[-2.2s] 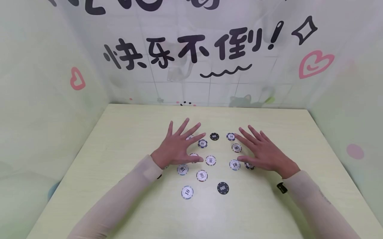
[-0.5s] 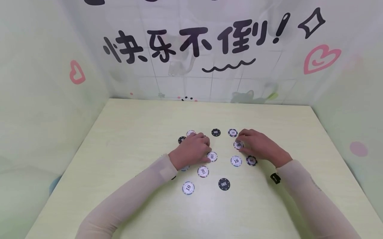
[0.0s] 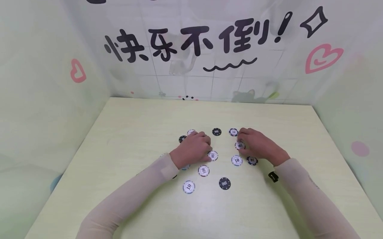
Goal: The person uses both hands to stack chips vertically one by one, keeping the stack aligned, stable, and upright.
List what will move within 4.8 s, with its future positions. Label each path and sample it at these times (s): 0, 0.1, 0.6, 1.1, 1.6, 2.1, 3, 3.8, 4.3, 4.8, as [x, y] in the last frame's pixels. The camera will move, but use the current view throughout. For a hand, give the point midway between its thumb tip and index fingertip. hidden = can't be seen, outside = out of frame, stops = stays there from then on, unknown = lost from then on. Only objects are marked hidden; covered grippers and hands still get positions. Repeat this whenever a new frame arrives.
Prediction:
white poker chip marked 50: [240, 145] [240, 145] [235, 145] [229, 147] [221, 151] [215, 154] stops
right hand: [234, 146] [234, 146] [229, 146] [222, 149] [213, 152] [207, 155] [205, 155] [209, 155] [222, 156] [229, 162]

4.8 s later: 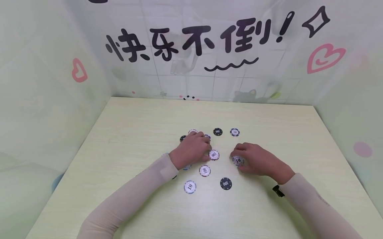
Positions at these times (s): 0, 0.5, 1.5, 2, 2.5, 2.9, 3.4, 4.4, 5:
light blue-edged poker chip marked 10: [238, 161] [238, 160] [235, 158] [228, 155] [219, 155] [215, 156] stops
right hand: [230, 162] [229, 161] [227, 158] [221, 155] [213, 156] [209, 156] [206, 155] [205, 156] [219, 154]

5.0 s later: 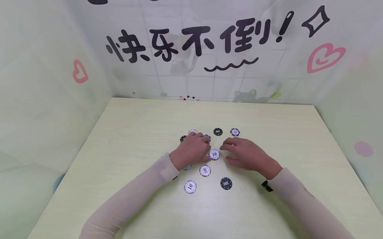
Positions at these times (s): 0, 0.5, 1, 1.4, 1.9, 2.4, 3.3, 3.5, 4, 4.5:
dark blue-edged poker chip: hidden [251, 159] [254, 160] [254, 160] [253, 159] [251, 159] [241, 157] [236, 156] [228, 154] [221, 154]
right hand: [219, 154] [237, 156] [243, 160] [245, 161] [244, 160] [242, 159] [231, 158] [228, 156] [219, 155] [212, 155]

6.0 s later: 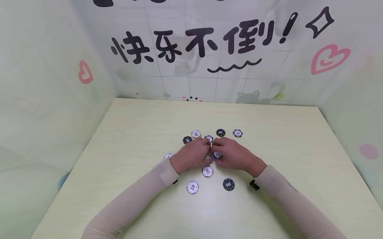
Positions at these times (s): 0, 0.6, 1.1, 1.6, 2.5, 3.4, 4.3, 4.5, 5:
right hand: [208, 156] [208, 156] [210, 152] [218, 148] [226, 138] [226, 137] [230, 137] stops

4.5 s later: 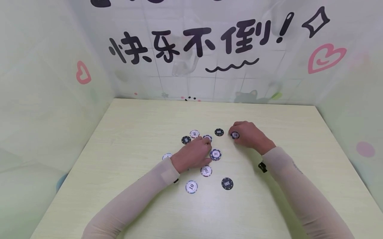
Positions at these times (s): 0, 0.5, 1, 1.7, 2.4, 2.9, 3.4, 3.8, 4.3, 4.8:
dark blue-edged poker chip: [235, 135] [234, 137] [234, 139] [232, 144] [223, 149] [218, 152] [216, 154] stops
right hand: [228, 137] [227, 139] [227, 142] [224, 146] [215, 151] [209, 154] stops

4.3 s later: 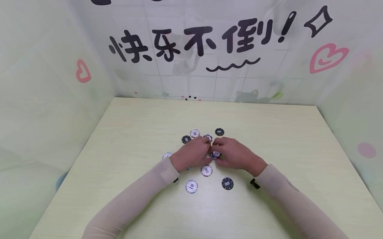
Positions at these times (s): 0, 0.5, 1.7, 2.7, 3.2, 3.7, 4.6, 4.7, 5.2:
white poker chip with patterned edge: hidden hidden [200, 154] [203, 154] [205, 154] [210, 153] [218, 153] stops
left hand: [205, 154] [201, 153] [197, 153] [197, 155] [200, 154] [206, 153] [214, 154] stops

